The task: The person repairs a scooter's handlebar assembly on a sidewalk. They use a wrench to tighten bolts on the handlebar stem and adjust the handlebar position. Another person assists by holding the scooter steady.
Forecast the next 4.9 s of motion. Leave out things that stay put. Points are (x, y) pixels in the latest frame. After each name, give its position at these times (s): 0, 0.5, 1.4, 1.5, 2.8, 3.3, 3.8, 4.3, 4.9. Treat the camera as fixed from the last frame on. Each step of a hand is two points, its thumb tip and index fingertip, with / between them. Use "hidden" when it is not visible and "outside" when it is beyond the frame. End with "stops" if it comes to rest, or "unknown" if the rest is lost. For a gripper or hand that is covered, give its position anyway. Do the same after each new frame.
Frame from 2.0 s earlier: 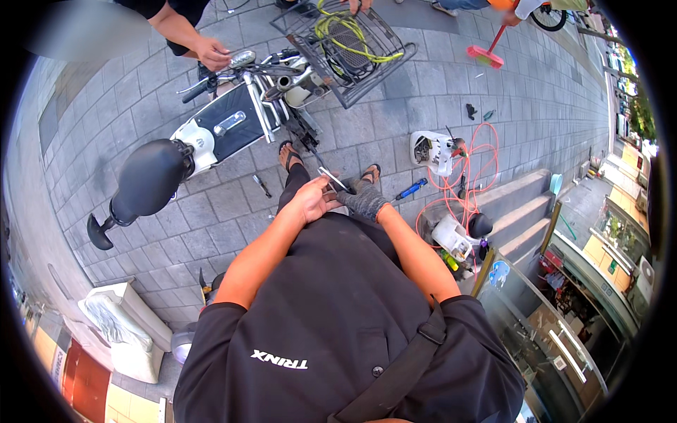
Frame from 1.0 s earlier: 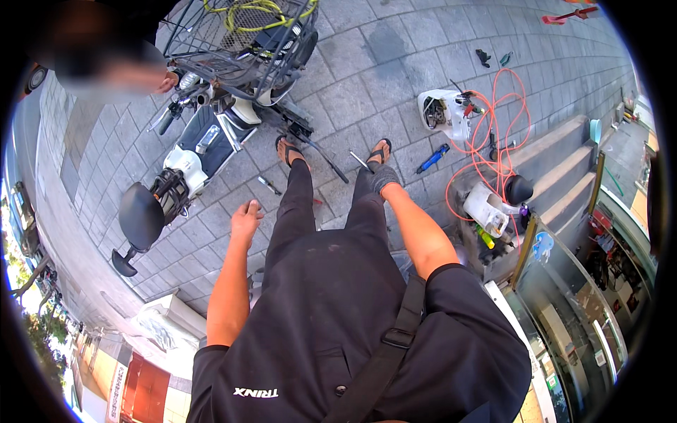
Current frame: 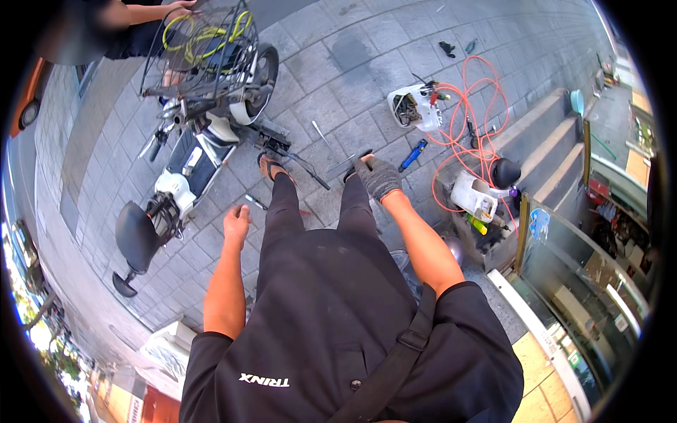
left hand: (246, 207)/(245, 207) (240, 169)/(238, 167) (238, 184)/(235, 186) (246, 192)/(242, 194) outside outside (594, 55)/(593, 75) (611, 127)/(602, 135) (612, 165)/(609, 174)

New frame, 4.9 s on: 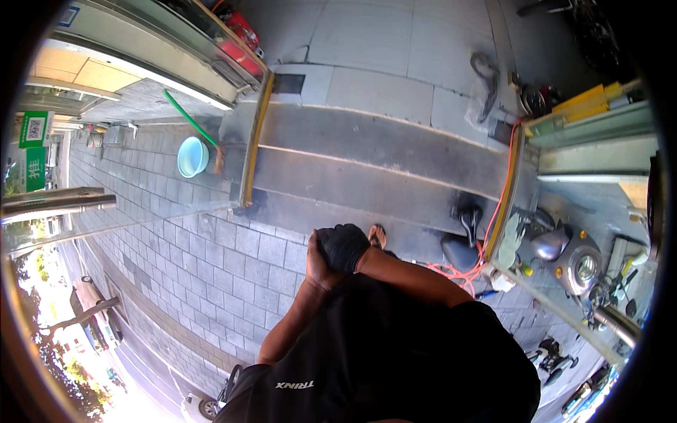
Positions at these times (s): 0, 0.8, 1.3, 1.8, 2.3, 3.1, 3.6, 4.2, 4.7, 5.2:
left hand: (311, 233)/(341, 224) (328, 50)/(338, 39) (243, 115)/(240, 119) (287, 33)/(286, 41) outside outside outside outside outside outside
right hand: (322, 248)/(328, 244) (356, 44)/(367, 47) outside outside outside outside outside outside outside outside

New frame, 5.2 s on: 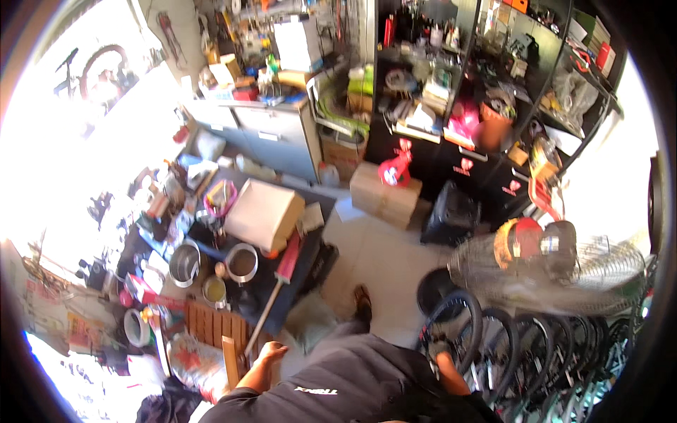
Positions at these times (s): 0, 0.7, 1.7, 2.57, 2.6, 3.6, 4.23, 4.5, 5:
orange-handled needle-nose pliers: hidden hidden hidden hidden hidden (206, 20) (211, 17) (211, 17) (191, 14)
left hand: (286, 348)/(283, 350) (382, 150)/(381, 146) (268, 137)/(269, 138) (245, 169)/(248, 171) (243, 167)/(246, 169) (212, 35)/(213, 38) (216, 23)/(212, 25) (214, 23)/(211, 25) (193, 16)/(193, 17)
right hand: (427, 342)/(431, 345) (411, 244)/(413, 250) outside outside outside outside outside outside outside

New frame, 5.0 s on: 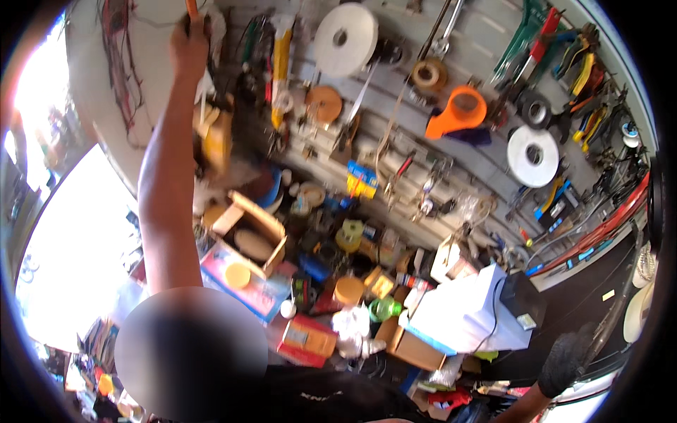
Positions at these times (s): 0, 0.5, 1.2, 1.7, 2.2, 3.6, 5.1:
silver locking pliers: (610, 315) (536, 350) (419, 302) (419, 299) (420, 284) (410, 288) (510, 412)
orange-handled needle-nose pliers: (191, 8) (131, 141) (388, 253) (434, 268) (432, 253) (425, 251) (524, 392)
small black hand tool: hidden hidden hidden hidden hidden (264, 143) (367, 390)
left hand: (197, 20)/(198, 19) (111, 131)/(128, 108) (373, 284)/(394, 278) (255, 154)/(262, 144) (241, 201)/(247, 193) (264, 142)/(260, 144) (360, 383)/(357, 385)
right hand: (582, 343)/(590, 323) (502, 362)/(506, 341) (389, 338)/(377, 319) (385, 319)/(393, 310) (392, 303)/(401, 297) (388, 307)/(396, 302) (473, 416)/(485, 409)

